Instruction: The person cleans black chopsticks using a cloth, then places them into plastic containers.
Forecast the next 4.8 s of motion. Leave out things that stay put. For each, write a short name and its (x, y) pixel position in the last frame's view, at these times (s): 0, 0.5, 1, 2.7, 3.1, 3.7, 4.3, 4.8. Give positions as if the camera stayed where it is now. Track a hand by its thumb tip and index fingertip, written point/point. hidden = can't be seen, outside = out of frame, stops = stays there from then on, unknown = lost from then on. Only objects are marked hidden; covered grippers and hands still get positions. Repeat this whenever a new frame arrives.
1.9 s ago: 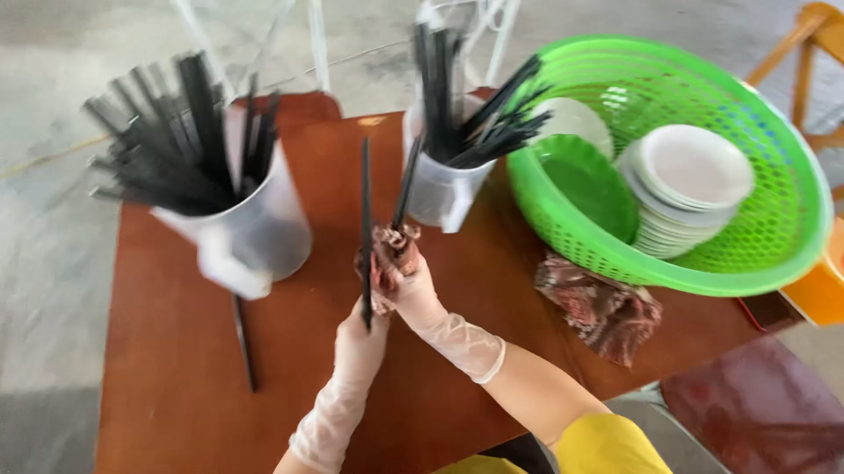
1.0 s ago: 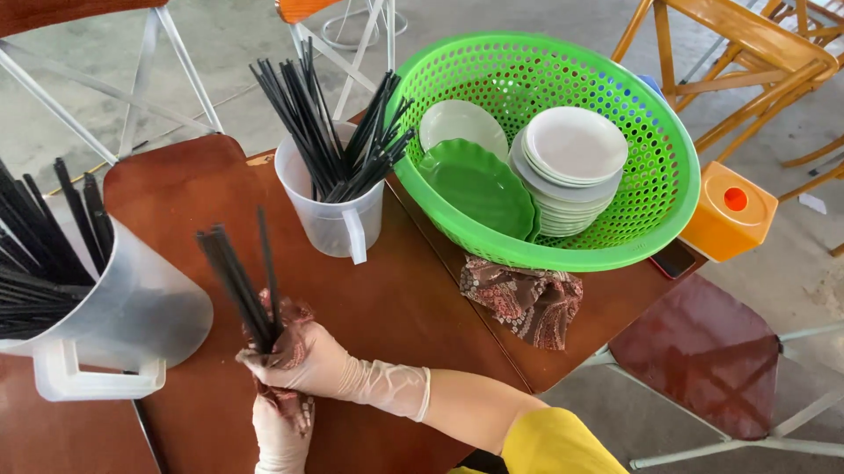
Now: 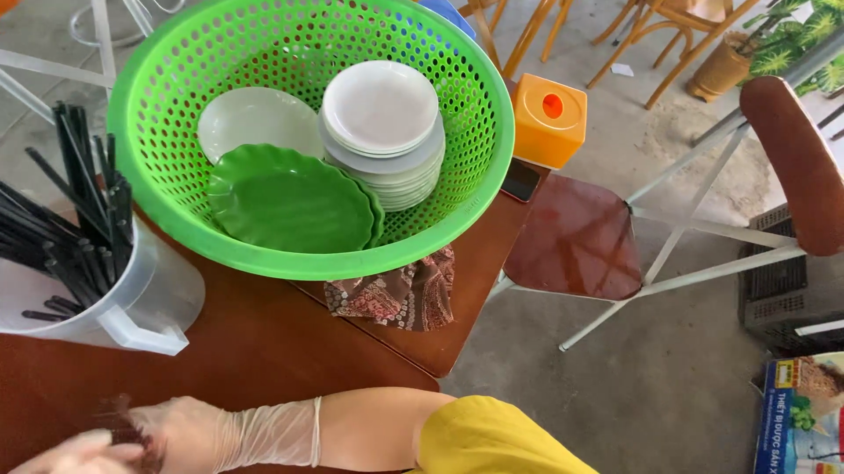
brown patterned cloth: (132, 437) (184, 414) (184, 442) (192, 423) (189, 420) (191, 418) outside outside
bunch of black chopsticks: (112, 435) outside outside hidden hidden hidden hidden hidden
bunch of black chopsticks: hidden hidden hidden outside outside outside outside (143, 393)
left hand: (144, 450)/(129, 445) outside outside outside unknown
right hand: outside/(126, 441) (177, 452)/(160, 423) outside/(158, 442) (180, 456)/(183, 440) (173, 444)/(168, 430) (177, 469)/(157, 396) outside outside

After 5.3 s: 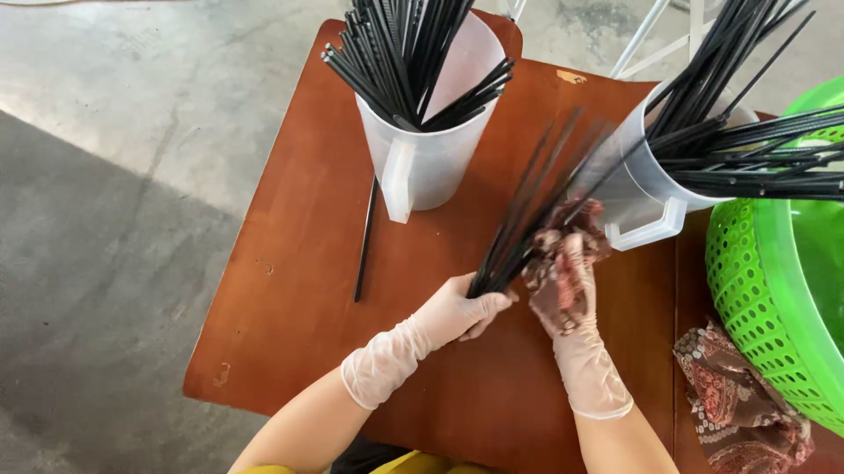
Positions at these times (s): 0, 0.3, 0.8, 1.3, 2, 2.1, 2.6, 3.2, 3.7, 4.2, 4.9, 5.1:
brown patterned cloth: (564, 257) (498, 255) (610, 182) (536, 248) (524, 239) (534, 227) (499, 213) (620, 119) (527, 229) (594, 150) (615, 125) (782, 67)
bunch of black chopsticks: (527, 217) (521, 201) (567, 233) (558, 213) (541, 193) (545, 194) (507, 183) (558, 213) (547, 187) (556, 213) (556, 217) (579, 227)
left hand: (506, 296)/(510, 301) (475, 269)/(491, 276) (515, 302)/(507, 303) (506, 300)/(506, 284) (500, 288)/(501, 283) (505, 282)/(505, 289) (495, 277)/(501, 277) (513, 288)/(506, 296) (506, 282)/(507, 277) (512, 286)/(502, 292) (510, 290)/(503, 298) (516, 298)/(507, 297)
right hand: (575, 239)/(564, 226) (496, 273)/(492, 253) (626, 181)/(612, 171) (542, 246)/(539, 226) (520, 221)/(511, 211) (533, 215)/(527, 203) (523, 200)/(510, 189) (640, 97)/(608, 104) (520, 227)/(516, 207) (599, 144)/(581, 135) (629, 113)/(586, 114) (723, 73)/(671, 65)

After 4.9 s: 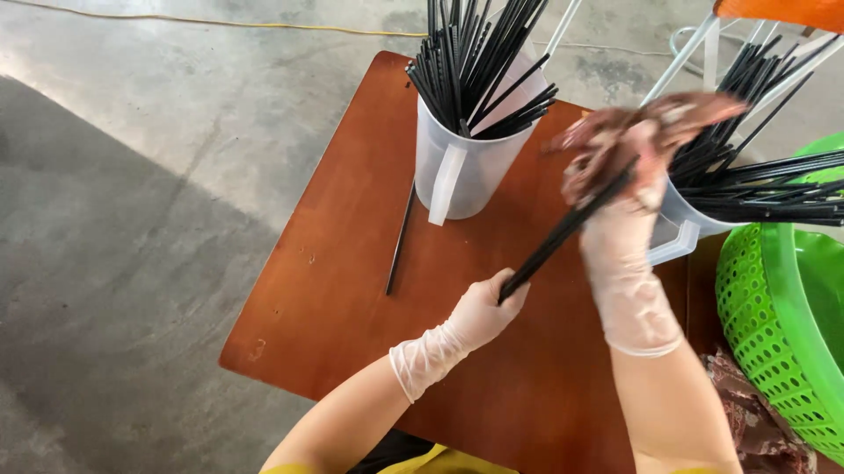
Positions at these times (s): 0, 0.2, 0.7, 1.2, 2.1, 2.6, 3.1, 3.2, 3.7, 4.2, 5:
brown patterned cloth: (630, 142) (761, 104) (529, 254) (543, 206) (564, 210) (629, 192) (759, 222) (764, 251) (537, 275) (605, 184) (690, 169)
bunch of black chopsticks: (570, 226) (590, 236) (565, 205) (552, 194) (569, 205) (578, 235) (609, 246) (614, 246) (573, 215) (561, 241) (586, 246)
left hand: (525, 290)/(517, 298) (530, 297)/(521, 297) (508, 288)/(510, 267) (510, 279)/(498, 272) (515, 283)/(502, 280) (525, 288)/(512, 284) (533, 301)/(528, 291) (534, 300)/(529, 294) (520, 303)/(513, 288) (521, 303)/(510, 304) (529, 305)/(515, 306)
right hand: (643, 132)/(607, 133) (717, 105)/(676, 99) (510, 254)/(527, 230) (518, 210)/(523, 199) (550, 212)/(547, 201) (624, 178)/(601, 173) (817, 233)/(755, 214) (818, 275)/(788, 239) (516, 258)/(531, 238) (613, 175)/(589, 186) (700, 140)/(694, 132)

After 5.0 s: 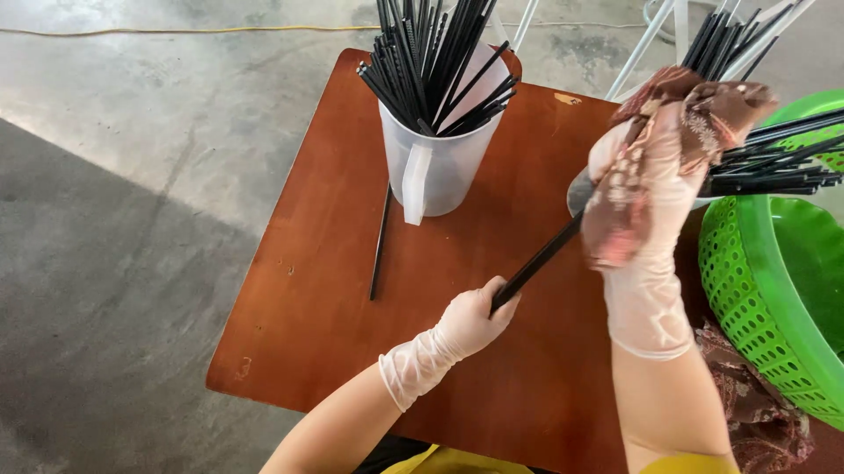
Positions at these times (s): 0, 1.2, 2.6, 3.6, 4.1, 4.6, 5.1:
brown patterned cloth: (659, 151) (496, 277) (474, 275) (476, 246) (489, 308) (486, 241) (481, 270)
bunch of black chopsticks: (570, 234) (503, 213) (729, 83) hidden hidden hidden hidden
left hand: (517, 299)/(503, 300) (525, 228)/(497, 163) outside (778, 201)/(763, 86) (839, 100)/(789, 23) (759, 282)/(743, 112) (432, 114)/(343, 49)
right hand: (666, 121)/(661, 112) (472, 264)/(483, 237) (466, 267)/(474, 252) (470, 259)/(476, 236) (471, 258)/(475, 237) (474, 258)/(477, 239) (471, 262)/(477, 248)

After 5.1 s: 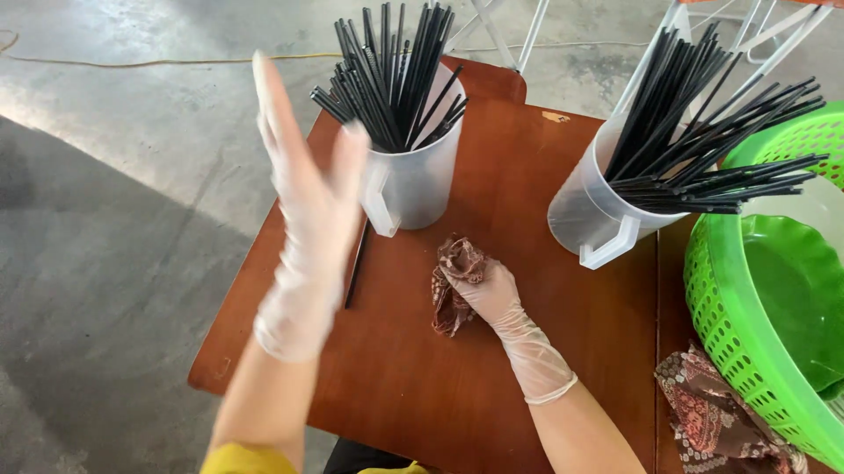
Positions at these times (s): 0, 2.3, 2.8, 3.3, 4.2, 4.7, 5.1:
brown patterned cloth: (455, 279) (477, 268) (543, 253) (531, 246) (540, 247) (537, 244) (530, 256)
bunch of black chopsticks: hidden hidden (469, 246) (516, 257) (467, 260) (494, 288) (515, 260)
right hand: (444, 271)/(453, 258) (470, 257)/(472, 247) (544, 229)/(536, 228) (509, 246)/(510, 244) (528, 228)/(520, 212) (516, 259)/(528, 242) (496, 282)/(520, 252)

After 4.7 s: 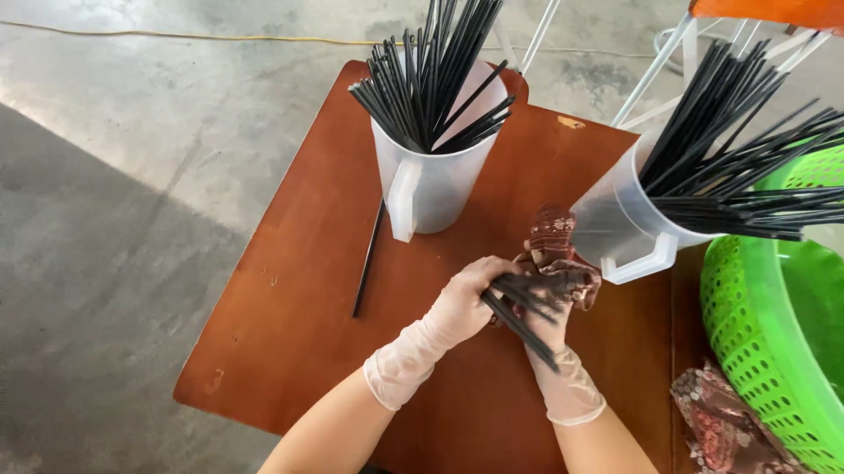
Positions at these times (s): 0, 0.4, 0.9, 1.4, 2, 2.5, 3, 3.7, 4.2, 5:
brown patterned cloth: (559, 257) (553, 269) (548, 316) (583, 295) (541, 293) (617, 284) (603, 290) (538, 277) (544, 271) (488, 270)
bunch of black chopsticks: (521, 303) (540, 274) (548, 280) (609, 241) (575, 227) (613, 275) (624, 286) (586, 240) (566, 217) (447, 179)
left hand: (506, 290)/(518, 273) (504, 281)/(516, 262) (526, 328)/(532, 333) (527, 314)/(534, 320) (515, 308)/(523, 303) (531, 322)/(519, 317) (525, 316)/(517, 312) (510, 302)/(506, 289) (512, 288)/(512, 295) (464, 301)/(463, 294)
right hand: (538, 271)/(548, 255) (515, 295)/(540, 264) (520, 303)/(520, 269) (576, 263)/(591, 232) (535, 270)/(532, 255) (626, 285)/(601, 254) (641, 288)/(599, 265) (528, 280)/(524, 257) (540, 264)/(532, 242) (472, 291)/(487, 271)

